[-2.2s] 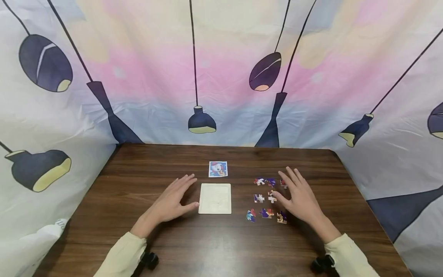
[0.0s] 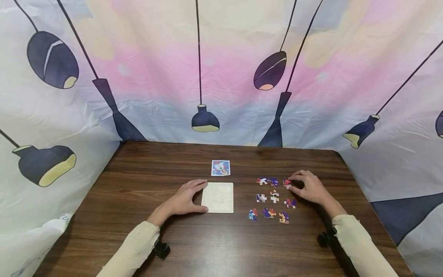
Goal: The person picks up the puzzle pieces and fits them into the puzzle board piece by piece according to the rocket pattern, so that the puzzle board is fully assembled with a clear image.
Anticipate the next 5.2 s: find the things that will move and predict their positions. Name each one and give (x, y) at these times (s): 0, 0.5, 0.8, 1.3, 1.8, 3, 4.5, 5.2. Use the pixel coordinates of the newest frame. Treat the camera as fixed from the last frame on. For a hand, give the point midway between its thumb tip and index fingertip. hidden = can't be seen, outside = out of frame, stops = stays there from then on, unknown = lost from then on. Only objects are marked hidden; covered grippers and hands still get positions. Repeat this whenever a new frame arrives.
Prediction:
red and white corner puzzle piece: (287, 183) (288, 184) (288, 183) (282, 177) (265, 178) (228, 185) (210, 188) (209, 188)
right hand: (285, 184) (285, 186) (286, 184) (279, 179) (262, 180) (224, 187) (206, 190) (206, 189)

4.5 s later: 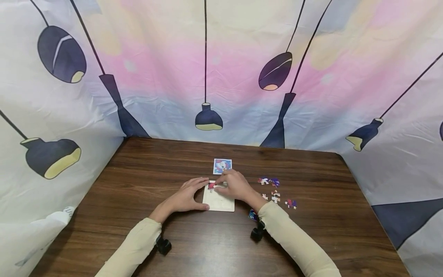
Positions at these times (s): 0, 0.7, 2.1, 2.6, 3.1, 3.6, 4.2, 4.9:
red, white and navy edge puzzle piece: (264, 181) (264, 181) (264, 181) (264, 181) (264, 181) (264, 179) (256, 174) (237, 179)
right hand: (208, 188) (208, 187) (261, 175) (261, 179) (260, 180) (261, 181) (253, 177) (233, 181)

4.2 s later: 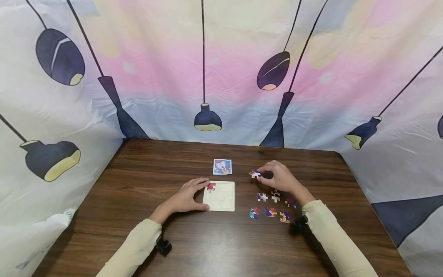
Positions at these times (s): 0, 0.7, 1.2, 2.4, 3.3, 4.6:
red, white and navy edge puzzle piece: (255, 174) (236, 179) (225, 183) (220, 186) stops
right hand: (252, 176) (232, 181) (221, 185) (214, 188) (212, 188) (265, 175)

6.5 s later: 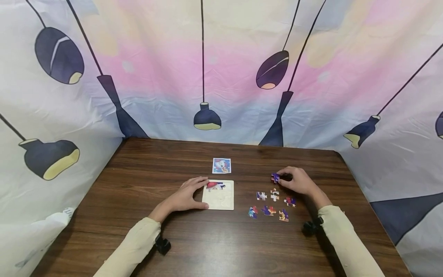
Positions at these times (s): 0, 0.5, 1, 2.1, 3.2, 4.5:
dark blue and purple corner puzzle piece: (275, 177) (268, 175) (252, 178) (230, 183) (226, 186) (227, 186)
right hand: (272, 178) (265, 175) (249, 178) (226, 184) (222, 187) (249, 182)

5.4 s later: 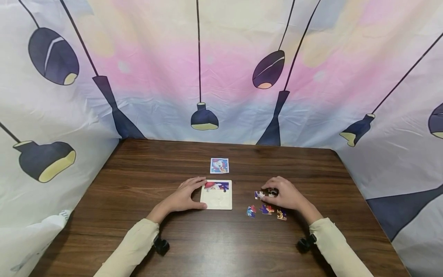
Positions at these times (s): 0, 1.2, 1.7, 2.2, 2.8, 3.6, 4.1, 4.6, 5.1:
white and purple edge puzzle piece: (259, 195) (259, 195) (259, 191) (250, 187) (232, 186) (216, 189) (210, 191) stops
right hand: (256, 195) (255, 197) (254, 193) (246, 189) (228, 190) (211, 192) (205, 194) stops

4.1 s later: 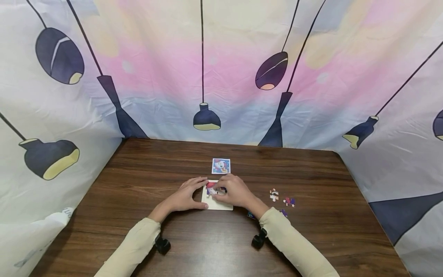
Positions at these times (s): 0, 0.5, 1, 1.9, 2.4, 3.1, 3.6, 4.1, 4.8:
right hand: (206, 194) (205, 195) (205, 195) (204, 195) (204, 195) (219, 186) (244, 184) (266, 188) (269, 193)

